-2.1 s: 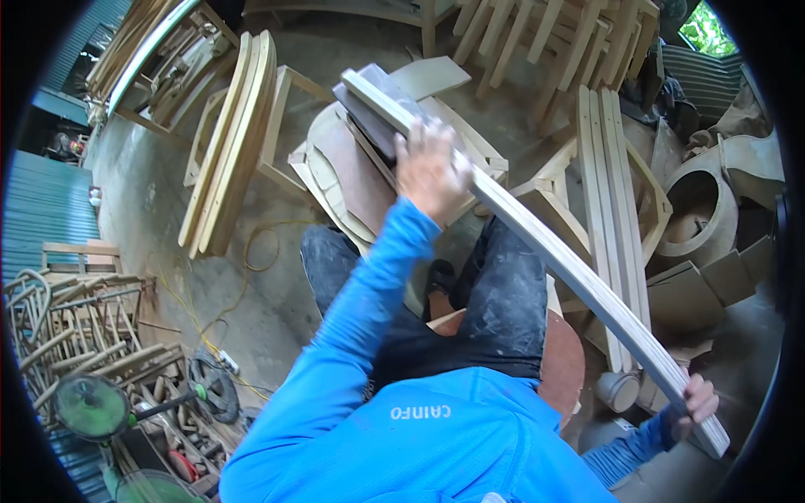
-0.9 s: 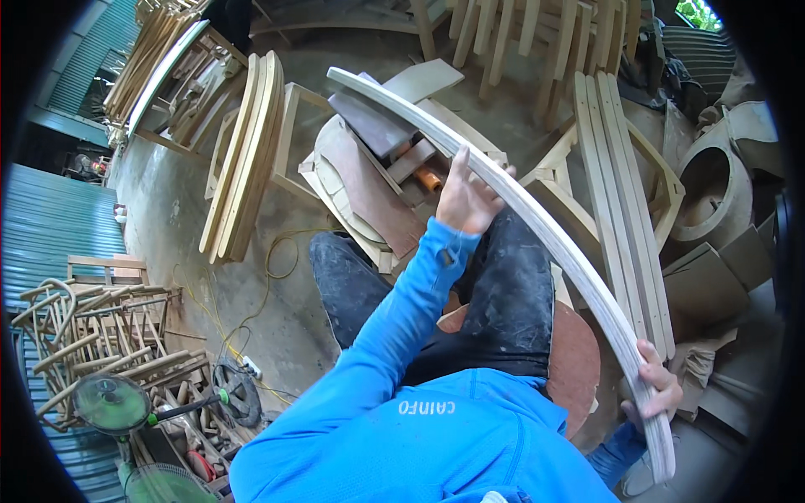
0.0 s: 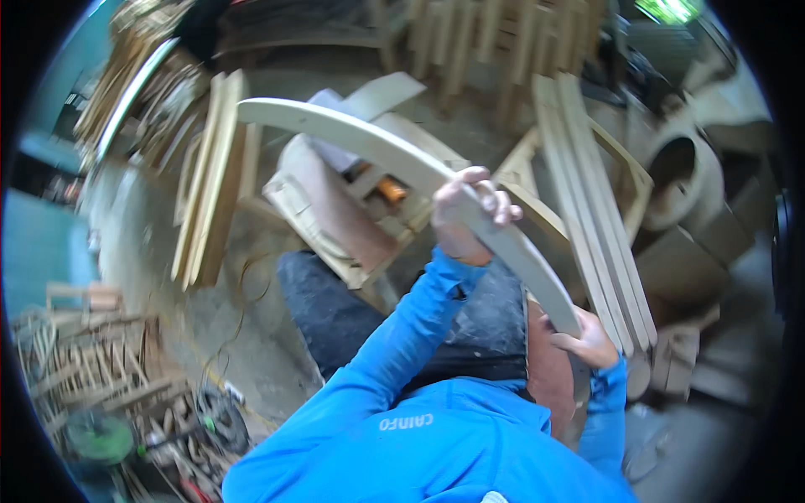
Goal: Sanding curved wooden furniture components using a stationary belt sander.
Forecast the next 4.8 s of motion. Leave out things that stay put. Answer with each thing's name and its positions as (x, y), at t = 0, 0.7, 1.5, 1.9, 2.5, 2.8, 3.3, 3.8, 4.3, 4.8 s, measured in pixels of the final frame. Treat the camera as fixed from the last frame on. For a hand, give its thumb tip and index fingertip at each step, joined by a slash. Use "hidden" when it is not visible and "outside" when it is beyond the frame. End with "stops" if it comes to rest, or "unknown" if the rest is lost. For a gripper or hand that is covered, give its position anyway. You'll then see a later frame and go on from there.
curved pale wooden slat: (440, 182) (571, 212) (556, 184) stops
curved yellowish wooden slat: (199, 176) (199, 176) (199, 176) (199, 176) (197, 176) (188, 180) (308, 174) (431, 250) (430, 238) (432, 242)
left hand: (448, 180)/(473, 167) (432, 239)/(436, 231) (333, 238)/(334, 228) (236, 274)/(228, 271) (194, 240)/(182, 244) (199, 229)/(204, 239) (260, 146)/(281, 127) (330, 145)/(292, 129) (342, 137)/(317, 118) (353, 152)/(326, 129)
right hand: (551, 338)/(551, 314) (588, 270)/(605, 259) (580, 230)/(607, 214) (564, 246)/(576, 222) (572, 252)/(574, 228) (546, 231)/(546, 208) (466, 284)/(484, 217) (526, 337)/(539, 305) (527, 329)/(536, 288) (550, 334)/(549, 291)

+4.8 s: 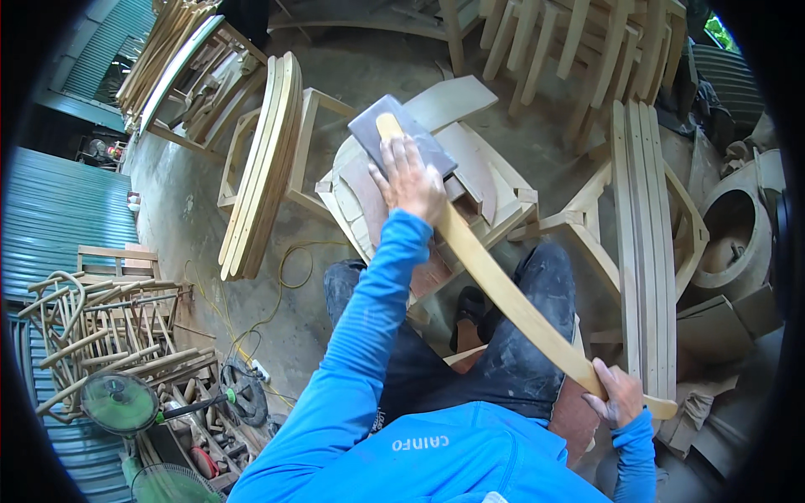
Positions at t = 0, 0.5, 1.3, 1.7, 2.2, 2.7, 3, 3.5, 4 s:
curved yellowish wooden slat: (497, 287) (492, 278) (462, 232) (454, 238) (419, 191) (438, 194) (409, 152) (421, 171) (390, 116)
left hand: (427, 166)/(400, 135) (424, 172)/(397, 141) (413, 141)/(384, 114) (410, 147)/(384, 118) (378, 115)/(356, 95) (422, 143)/(391, 117) (388, 100)/(362, 83) (421, 142)/(387, 119) (376, 86)/(348, 70)
right hand: (583, 394)/(594, 355) (586, 398)/(588, 366) (510, 315)/(501, 264) (563, 384)/(561, 344) (498, 302)/(494, 255) (534, 339)/(541, 301) (483, 276)/(487, 233) (502, 306)/(509, 265) (449, 212)/(453, 174)

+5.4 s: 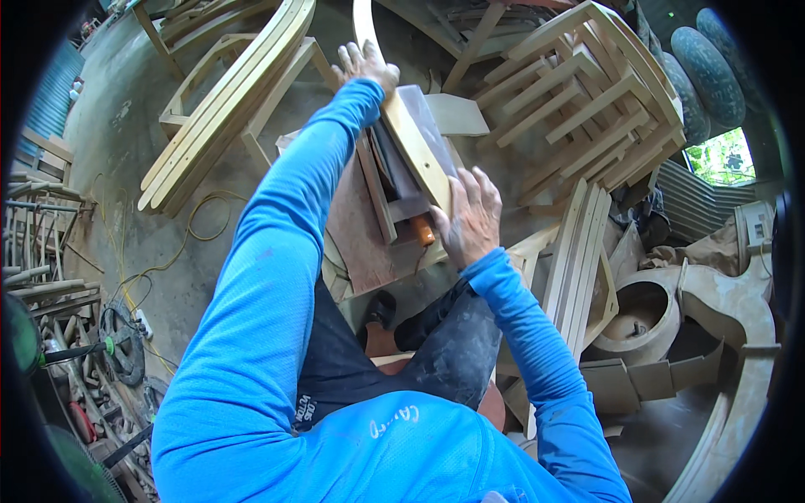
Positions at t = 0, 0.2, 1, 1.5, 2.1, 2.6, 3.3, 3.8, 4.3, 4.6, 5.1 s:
curved yellowish wooden slat: (387, 101) (418, 151) (443, 305) (442, 299) (448, 304) (448, 309) (440, 282) (434, 256) (421, 207) (436, 227) (408, 129)
left hand: (389, 65)/(362, 39) (419, 120)/(393, 86) (418, 158)/(401, 117) (390, 101)/(384, 68) (411, 146)/(399, 106) (420, 166)/(408, 124) (404, 139)/(392, 100) (403, 127)/(391, 89) (402, 105)/(390, 72) (428, 168)/(412, 123) (413, 79)/(402, 50)
right hand: (435, 212)/(455, 179) (458, 281)/(476, 245) (530, 428)/(531, 420) (523, 413)/(528, 405) (536, 425)/(539, 419) (540, 430)/(545, 423) (506, 410)/(520, 386) (501, 397)/(510, 364) (483, 357)/(490, 321) (486, 377)/(492, 347) (448, 284)/(448, 251)

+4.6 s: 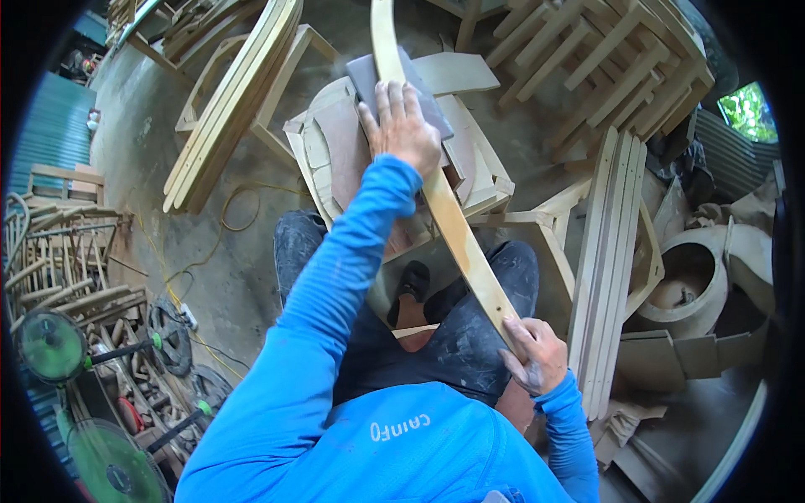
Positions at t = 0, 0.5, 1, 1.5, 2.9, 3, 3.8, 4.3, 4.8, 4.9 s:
curved yellowish wooden slat: (434, 189) (395, 93) (370, 47) (357, 34) (428, 168) (440, 163) (493, 278) (473, 265) (472, 276) (469, 268)
left hand: (422, 129)/(398, 86) (398, 45)/(382, 18) (377, 7)/outside (358, 13)/(351, 1) (442, 145)/(437, 123) (454, 138)/(446, 109) (502, 259)/(523, 216) (410, 104)/(383, 68) (415, 130)/(389, 87) (398, 109)/(375, 70)
right hand: (505, 352)/(508, 318) (454, 248)/(448, 212) (419, 158)/(410, 125) (367, 85)/(360, 62) (473, 355)/(492, 321) (475, 348)/(497, 314) (563, 388)/(573, 379) (543, 365)/(549, 357) (554, 381)/(560, 372) (546, 369)/(552, 360)

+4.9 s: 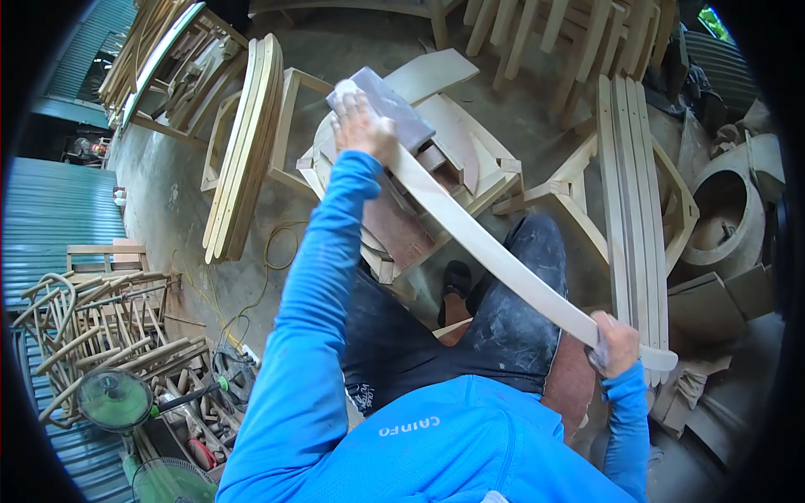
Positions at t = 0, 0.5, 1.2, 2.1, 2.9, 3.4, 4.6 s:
curved yellowish wooden slat: (484, 249) (474, 241) (439, 200) (409, 164) (404, 144) (361, 91) (363, 99)
left hand: (382, 121)/(351, 92) (397, 126)/(367, 95) (370, 90)/(345, 67) (354, 64)/(335, 45) (378, 82)/(354, 61) (341, 44)/(322, 34) (352, 74)/(323, 60)
right hand: (590, 336)/(594, 325) (581, 360)/(584, 323) (489, 270)/(476, 219) (509, 288)/(497, 244) (489, 266)/(499, 225) (433, 181)/(436, 145) (430, 172)/(431, 131)

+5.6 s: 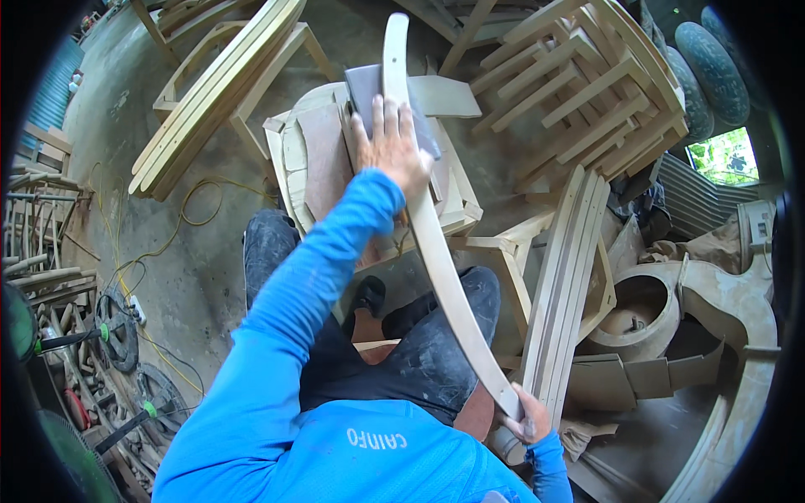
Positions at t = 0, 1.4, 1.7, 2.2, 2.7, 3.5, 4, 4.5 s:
curved yellowish wooden slat: (428, 233) (358, 51) (347, 40) (408, 166) (442, 244) (376, 91) (435, 251) (438, 295)
left hand: (420, 153)/(399, 104) (356, 8)/outside (354, 16)/outside (414, 133)/(383, 89) (454, 227)/(425, 164) (359, 36)/(341, 10) (391, 124)/(368, 75) (394, 155)/(377, 105)
right hand: (504, 419)/(513, 386) (383, 136)/(401, 105) (371, 105)/(391, 79) (465, 309)/(479, 265) (514, 423)/(526, 390) (459, 229)/(473, 185) (549, 381)/(550, 370) (548, 412)/(551, 407)

